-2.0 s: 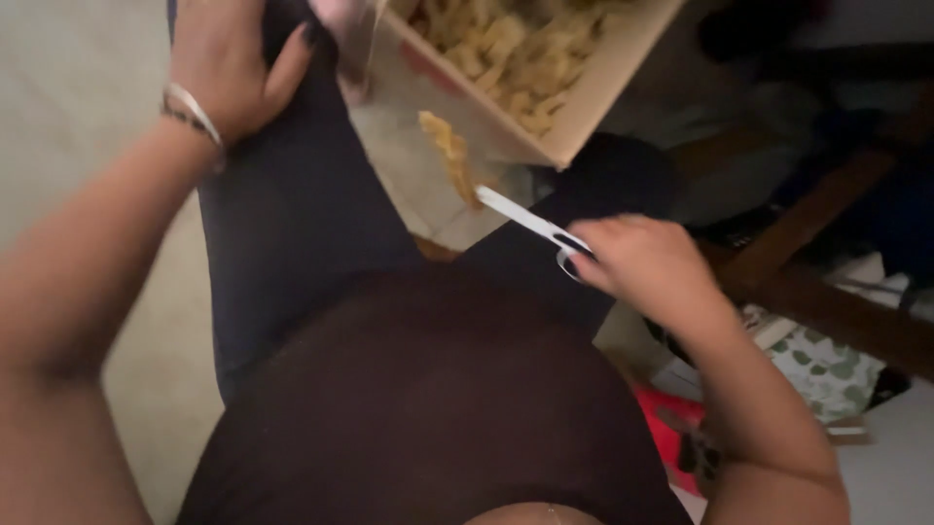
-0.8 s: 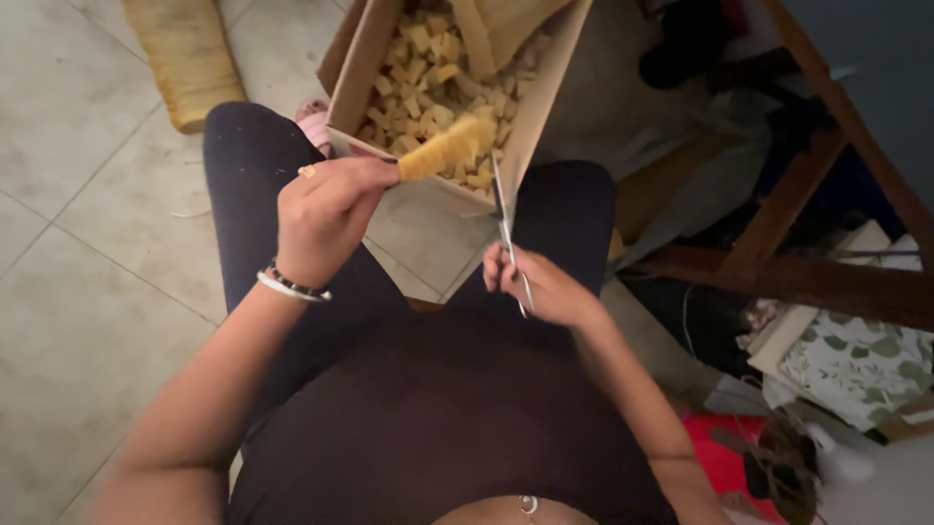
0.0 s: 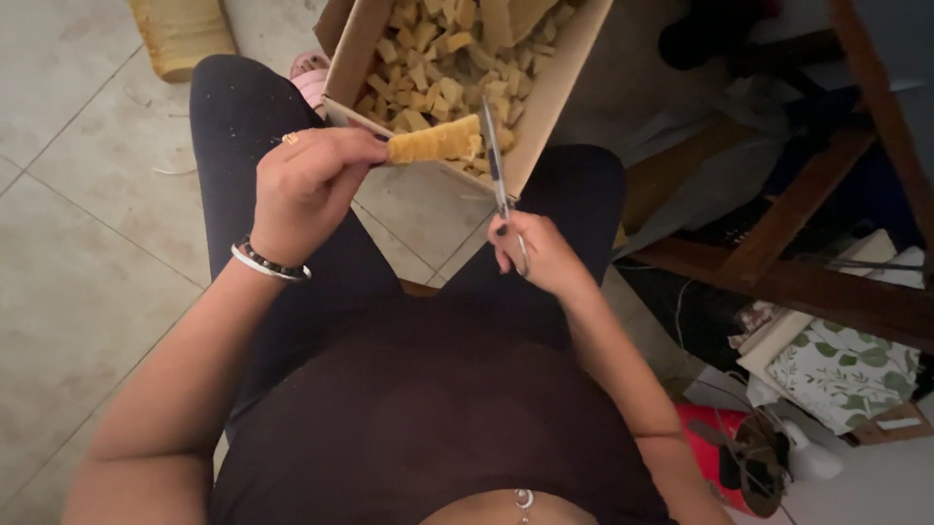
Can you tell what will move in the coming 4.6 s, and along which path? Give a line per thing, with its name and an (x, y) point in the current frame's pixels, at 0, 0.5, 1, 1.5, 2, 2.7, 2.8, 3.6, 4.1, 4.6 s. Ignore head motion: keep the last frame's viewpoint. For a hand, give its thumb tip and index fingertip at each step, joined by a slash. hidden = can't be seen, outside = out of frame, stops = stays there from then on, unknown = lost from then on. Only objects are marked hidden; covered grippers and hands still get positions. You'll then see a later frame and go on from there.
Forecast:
metal scissors: (501, 190) (496, 191) (502, 195) (492, 189) (491, 194) (485, 202) (486, 197) (480, 198) (489, 194) (486, 185)
narrow yellow foam strip: (433, 143) (444, 149) (435, 133) (444, 141) (459, 148) (455, 152) (460, 150) (449, 160) (436, 133) (449, 137)
left hand: (370, 151)/(385, 155) (382, 157)/(401, 163) (375, 147)/(392, 148) (388, 143)/(408, 146) (408, 152)/(426, 157) (411, 153)/(428, 156) (418, 155)/(435, 160) (457, 149)/(457, 138) (432, 145)/(444, 119) (437, 159)/(450, 118)
right hand: (489, 223)/(493, 248) (482, 224)/(488, 245) (487, 229)/(487, 243) (477, 217)/(486, 245) (474, 234)/(479, 243) (467, 245)/(474, 245) (467, 241)/(475, 242) (459, 239)/(467, 239) (476, 234)/(475, 236) (478, 220)/(467, 232)

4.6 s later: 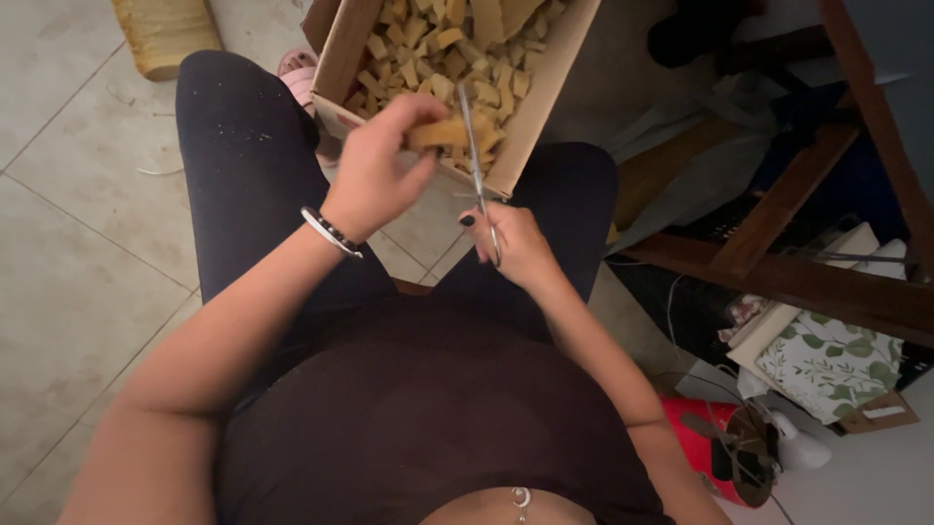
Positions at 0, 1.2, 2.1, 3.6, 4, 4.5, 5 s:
metal scissors: (479, 182) (474, 183) (478, 178) (504, 185) (563, 210) (560, 215) (535, 200)
narrow yellow foam strip: (441, 134) (451, 134) (454, 137) (451, 81) hidden hidden hidden
large yellow foam sheet: (502, 16) (502, 16) (502, 16) (502, 16) outside outside (477, 51)
left hand: (429, 155)/(443, 114) (458, 149)/(445, 130) (441, 154)/(437, 125) (454, 95)/(445, 59) outside (386, 62)/(392, 18) (373, 205)/(394, 157)
right hand: (471, 217)/(460, 229) (457, 220)/(466, 231) (468, 214)/(470, 239) (491, 220)/(491, 237) (536, 238)/(528, 258) (532, 244)/(525, 240) (500, 253)/(527, 218)

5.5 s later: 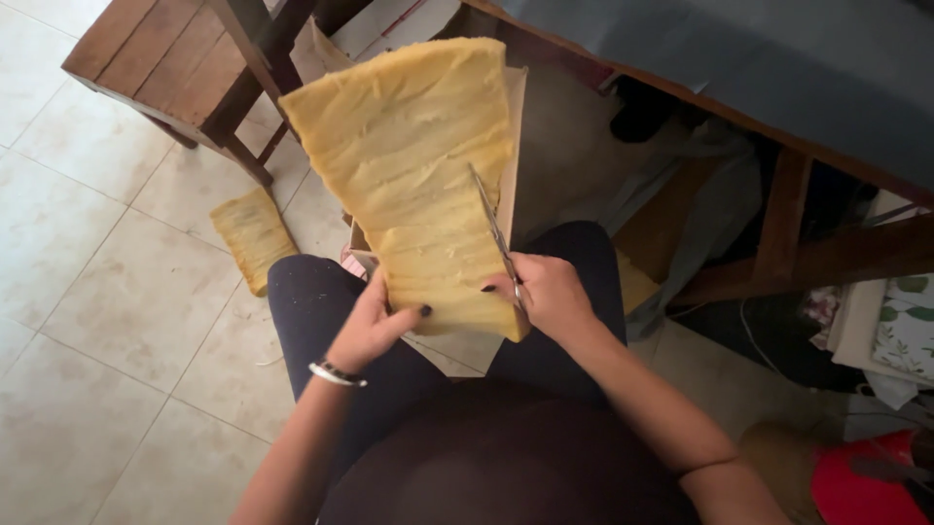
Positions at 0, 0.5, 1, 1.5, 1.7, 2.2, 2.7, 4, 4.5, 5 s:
metal scissors: (499, 241) (493, 263) (496, 266) (498, 250) (481, 246) (461, 230) (525, 187) (543, 227) (546, 223) (527, 280)
large yellow foam sheet: (423, 187) (401, 237) (412, 234) (406, 263) (402, 275) (420, 280) (389, 228) (478, 62) (478, 121) (478, 121)
tapered yellow foam strip: hidden hidden hidden hidden hidden hidden (454, 190) (454, 190) (476, 216) (449, 226)
cardboard box of foam pieces: (509, 163) (509, 163) (509, 163) (509, 163) (509, 163) (509, 163) (509, 163) (449, 172) (453, 191) (443, 203)
left hand: (413, 299)/(407, 254) (394, 205)/(368, 186) (413, 226)/(400, 197) (392, 215)/(384, 202) (408, 234)/(395, 230) (417, 226)/(402, 227) (345, 184)/(349, 183) (399, 77)/(399, 82) (438, 197)/(453, 197) (444, 265)/(422, 229)
right hand: (483, 283)/(511, 286) (488, 313)/(531, 287) (495, 320)/(516, 271) (497, 297)/(532, 271) (475, 297)/(511, 263) (452, 259)/(482, 252) (532, 210)/(535, 238) (501, 252)/(520, 237) (523, 258)/(535, 246) (511, 302)/(516, 313)

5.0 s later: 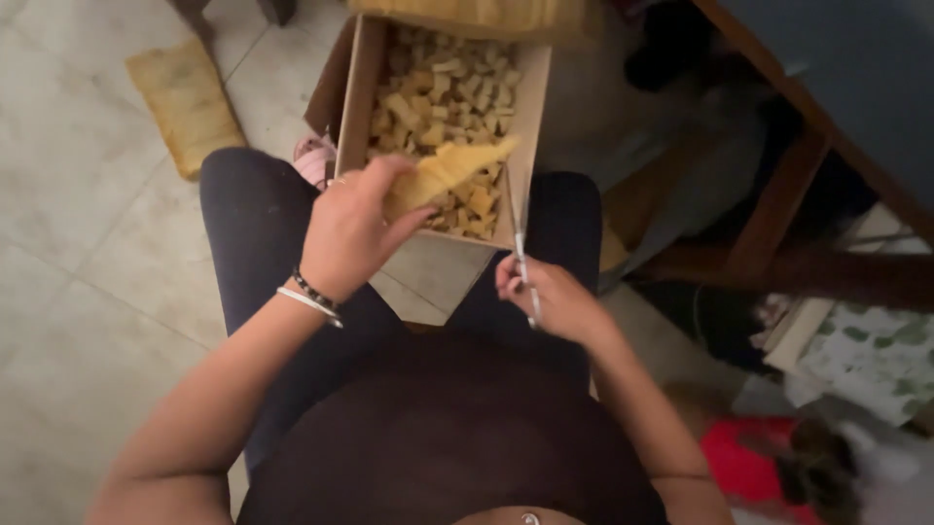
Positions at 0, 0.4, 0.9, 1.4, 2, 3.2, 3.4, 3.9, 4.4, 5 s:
metal scissors: (521, 251) (470, 224) (473, 214) (484, 231) (479, 231) (469, 242) (469, 216) (466, 221) stops
tapered yellow foam strip: (445, 169) (407, 212) (422, 187) (415, 179) (414, 188) (422, 183) (425, 184) (417, 182) (425, 180) (428, 182)
left hand: (431, 218)/(413, 168) (386, 240)/(384, 201) (410, 221)/(404, 182) (390, 202)/(394, 164) (371, 204)/(397, 176) (420, 204)/(417, 170) (419, 204)/(421, 170) (401, 197)/(405, 152) (418, 197)/(404, 171) (417, 187)/(407, 169)
right hand: (499, 275)/(498, 282) (455, 254)/(476, 286) (457, 245)/(477, 278) (478, 275)/(481, 264) (470, 262)/(485, 280) (456, 270)/(465, 276) (456, 248)/(478, 278) (464, 257)/(465, 274) (463, 254)/(464, 268) (457, 257)/(461, 277)

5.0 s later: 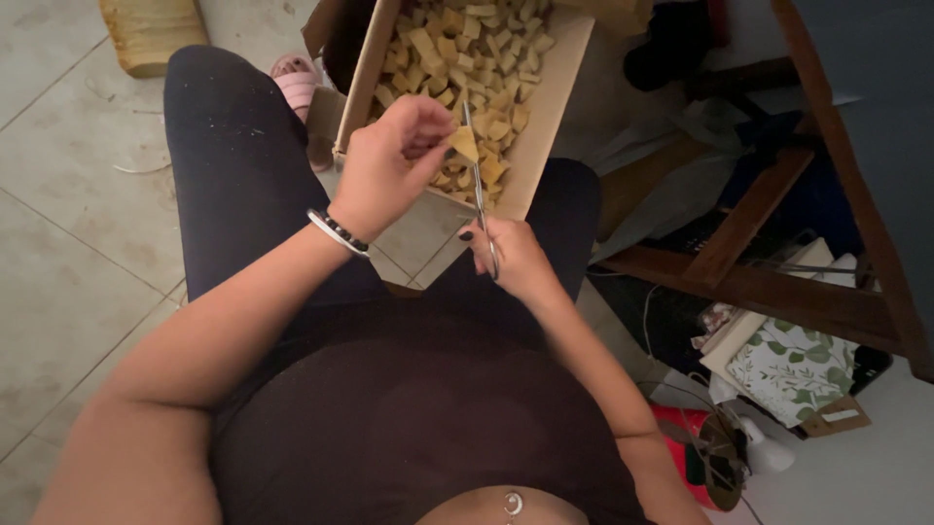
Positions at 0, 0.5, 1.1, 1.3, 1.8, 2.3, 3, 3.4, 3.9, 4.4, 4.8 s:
metal scissors: (479, 193) (476, 193) (477, 196) (474, 192) (470, 196) (559, 192) (600, 195) (593, 189) (593, 224) (600, 260) (573, 246)
large yellow foam sheet: (607, 13) (607, 13) (607, 13) (607, 13) (607, 13) outside outside outside outside (515, 173) (473, 239)
left hand: (453, 146)/(448, 124) (450, 144)/(443, 137) (459, 148)/(429, 130) (445, 140)/(413, 122) (449, 151)/(419, 139) (443, 106)/(450, 67) outside outside (274, 47)/outside (406, 131)/outside (372, 179)/(415, 59)
right hand: (469, 228)/(467, 249) (456, 224)/(470, 260) (458, 236)/(463, 237) (458, 221)/(468, 253) (461, 226)/(464, 251) (547, 226)/(516, 233) (577, 211)/(549, 219) (568, 201)/(539, 205) (561, 237)/(551, 242) (541, 327)/(573, 264) (519, 309)/(583, 259)

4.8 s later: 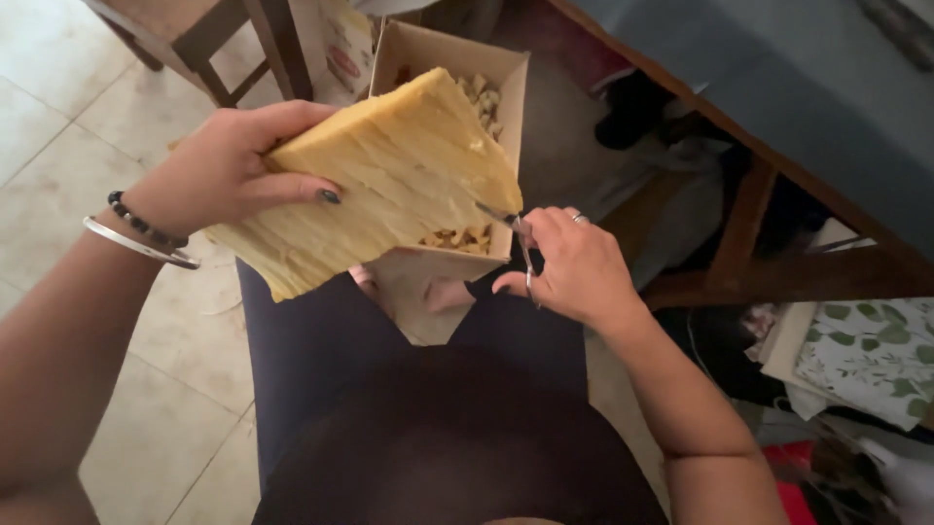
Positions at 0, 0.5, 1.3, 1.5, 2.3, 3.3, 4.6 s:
metal scissors: (518, 233) (506, 226) (484, 250) (495, 252) (498, 238) (481, 228) (488, 272)
large yellow foam sheet: (372, 182) (372, 166) (368, 198) (376, 210) (368, 236) (348, 233) (328, 197)
left hand: (335, 193)/(351, 125) (332, 169)/(336, 142) (418, 200)/(451, 128) (396, 204)/(410, 158) (446, 216)/(447, 193) (456, 194)/(419, 195) (396, 167)/(381, 143)
right hand: (488, 292)/(535, 245) (488, 273)/(533, 261) (472, 293)/(512, 278) (485, 293)/(522, 279) (485, 279)/(518, 270) (474, 257)/(484, 275) (466, 312)/(500, 282)

